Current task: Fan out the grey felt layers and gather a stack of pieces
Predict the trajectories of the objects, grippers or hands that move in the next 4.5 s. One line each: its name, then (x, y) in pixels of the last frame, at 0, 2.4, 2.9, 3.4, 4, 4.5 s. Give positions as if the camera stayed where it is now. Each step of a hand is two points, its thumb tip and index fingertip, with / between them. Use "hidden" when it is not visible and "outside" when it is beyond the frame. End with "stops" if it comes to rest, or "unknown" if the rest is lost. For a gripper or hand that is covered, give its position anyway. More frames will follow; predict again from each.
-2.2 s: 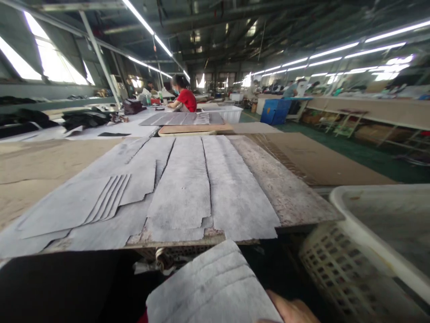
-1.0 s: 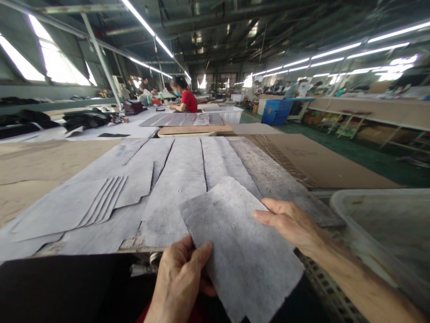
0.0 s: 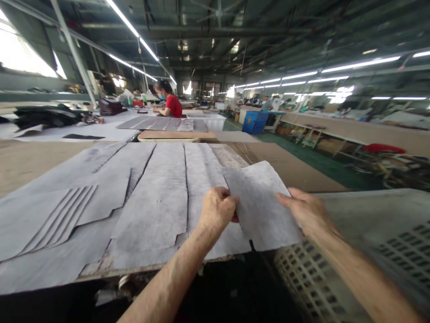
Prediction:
fanned bunch of grey felt pieces: (262, 205) hidden (245, 188) stops
fanned bunch of grey felt pieces: (148, 229) (148, 229) (157, 225) (159, 227) (156, 229) (155, 224)
left hand: (239, 197)/(240, 201) (170, 184)/(174, 175) (171, 180)/(171, 178) (167, 179)/(168, 179) (168, 178)/(169, 175) (137, 194)/(135, 180)

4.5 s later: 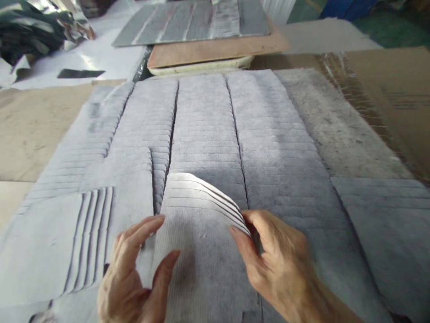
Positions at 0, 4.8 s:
fanned bunch of grey felt pieces: (200, 249) (168, 228)
left hand: (168, 245)/(159, 218) (199, 230)/(185, 185)
right hand: (243, 224)/(242, 231) (206, 256)/(206, 231)

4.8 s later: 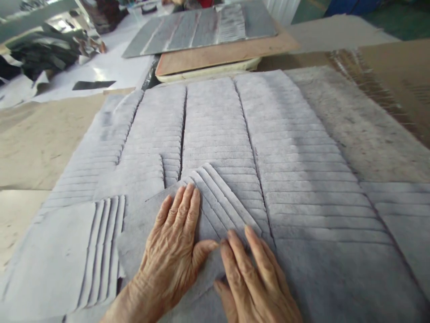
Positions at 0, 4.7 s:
fanned bunch of grey felt pieces: (406, 233) outside
fanned bunch of grey felt pieces: (181, 240) (189, 229)
left hand: (215, 244)/(198, 194) (244, 271)/(237, 214)
right hand: (224, 274)/(223, 245) outside

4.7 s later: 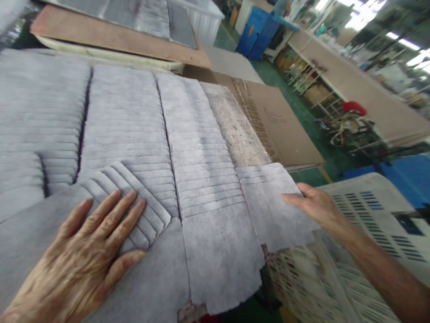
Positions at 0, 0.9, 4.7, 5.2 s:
fanned bunch of grey felt pieces: (275, 205) (320, 206) (188, 210) (181, 202)
fanned bunch of grey felt pieces: (74, 235) (17, 280) outside outside
left hand: (144, 252)/(146, 205) (135, 256)/(137, 210) (156, 217)/(156, 236) (165, 227)/(166, 241)
right hand: (283, 195)/(286, 194) (323, 214)/(319, 194) (215, 183)/(236, 198) unknown

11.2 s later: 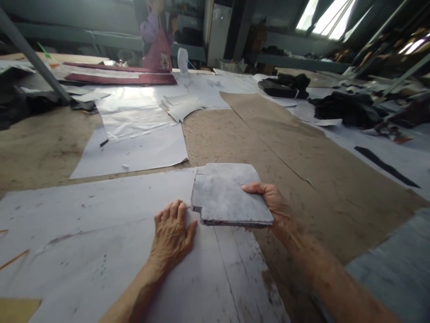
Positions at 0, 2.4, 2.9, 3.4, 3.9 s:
thick stack of grey felt pieces: (230, 194) hidden outside outside hidden

